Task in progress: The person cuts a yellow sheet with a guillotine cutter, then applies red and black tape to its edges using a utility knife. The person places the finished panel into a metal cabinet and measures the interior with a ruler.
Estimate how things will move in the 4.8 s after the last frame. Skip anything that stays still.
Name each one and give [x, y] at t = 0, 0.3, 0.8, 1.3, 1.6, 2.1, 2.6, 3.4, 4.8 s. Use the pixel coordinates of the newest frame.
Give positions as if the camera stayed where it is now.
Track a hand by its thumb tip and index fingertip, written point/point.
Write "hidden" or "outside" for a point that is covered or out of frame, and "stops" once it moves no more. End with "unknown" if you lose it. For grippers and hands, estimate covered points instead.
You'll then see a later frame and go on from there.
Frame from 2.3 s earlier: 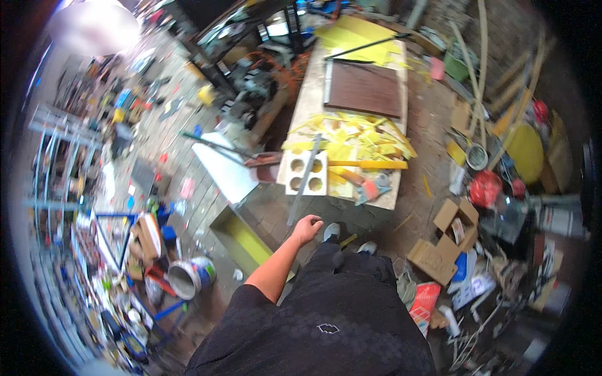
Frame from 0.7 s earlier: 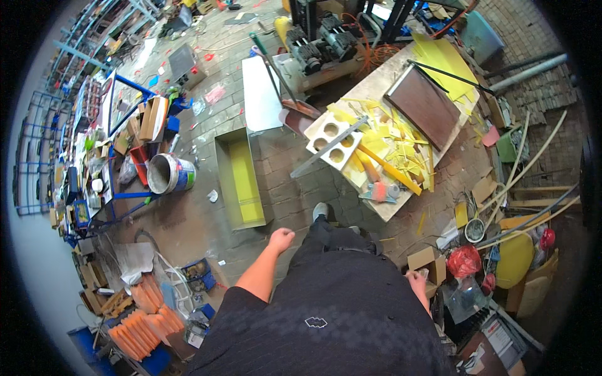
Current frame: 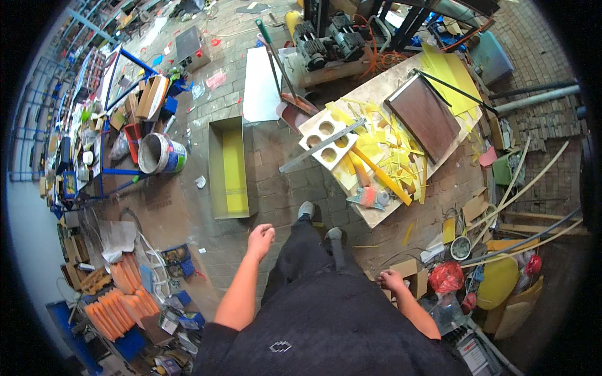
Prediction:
long steel ruler: [324, 144] [324, 144] [324, 144] [333, 152] [338, 148] [242, 124] [238, 107] [244, 102] [233, 97]
left hand: [272, 230]/[271, 227] [258, 285]/[260, 285] [242, 254]/[242, 251] [234, 237]/[233, 236] [220, 209]/[215, 206] [218, 184]/[215, 185] stops
right hand: [381, 272]/[380, 273] [384, 218]/[383, 219] [356, 154]/[358, 156] [350, 137]/[350, 142] [359, 131]/[359, 135] [252, 113]/[256, 113] [239, 104]/[244, 103] [245, 98]/[247, 96] [222, 80]/[222, 75]

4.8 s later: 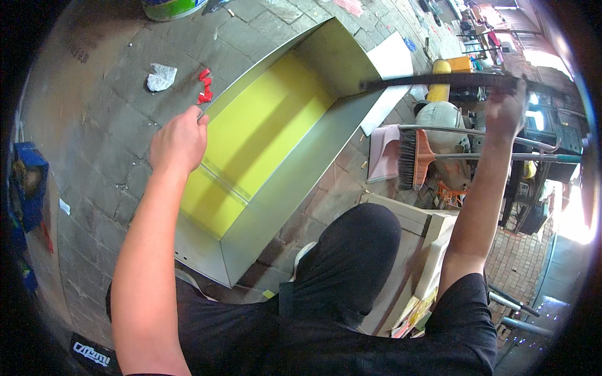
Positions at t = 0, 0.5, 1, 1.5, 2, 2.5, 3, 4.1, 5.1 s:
long steel ruler: [461, 80] [410, 86] [396, 82] [334, 105] [261, 145] [258, 145] [303, 94] [403, 87] [403, 84]
right hand: [520, 80]/[516, 73] [373, 92]/[375, 94] [381, 99]/[380, 95] [387, 74]/[386, 78] [282, 119]/[291, 124] [264, 124]/[270, 130] [313, 80]/[316, 84] [400, 88]/[401, 86] [400, 85]/[397, 82]

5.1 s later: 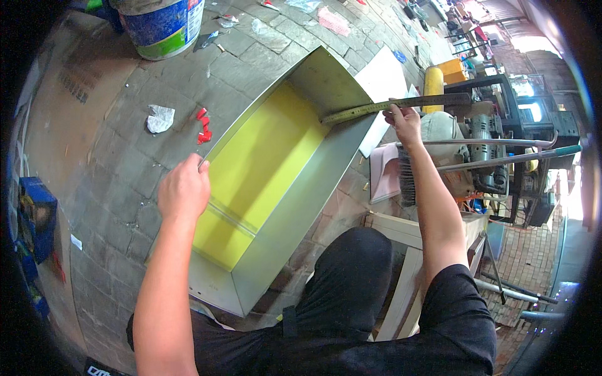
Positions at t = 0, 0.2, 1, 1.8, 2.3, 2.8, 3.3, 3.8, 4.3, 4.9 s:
long steel ruler: [395, 103] [397, 103] [396, 100] [397, 98] [395, 96] [396, 100] [337, 91] [196, 116] [174, 120] [179, 114]
left hand: [205, 164]/[196, 168] [205, 164]/[196, 167] [204, 162]/[195, 166] [203, 163]/[194, 167] [203, 163]/[194, 167] [203, 162]/[194, 165] [206, 165]/[192, 158] [223, 149]/[207, 137] [206, 140]/[208, 125] [202, 138]/[201, 118]
right hand: [393, 105]/[390, 101] [393, 104]/[390, 104] [394, 102]/[391, 103] [393, 100]/[390, 100] [391, 98]/[389, 98] [393, 103]/[391, 103] [325, 107]/[327, 103] [214, 137]/[211, 125] [303, 124]/[303, 102] [320, 149]/[322, 133]

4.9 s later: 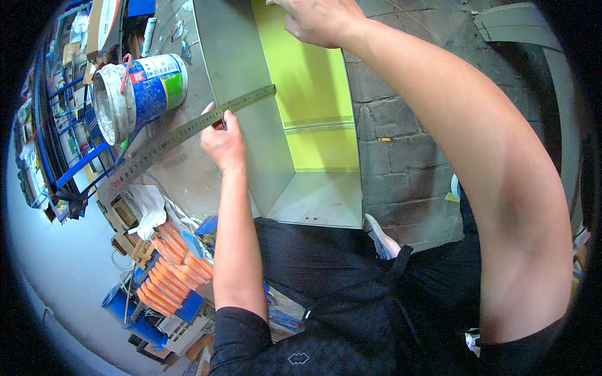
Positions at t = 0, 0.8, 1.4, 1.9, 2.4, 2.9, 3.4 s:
long steel ruler: [198, 124] [194, 120] [191, 116] stops
left hand: [227, 112]/[214, 104] [226, 110]/[209, 97] [225, 105]/[209, 93] stops

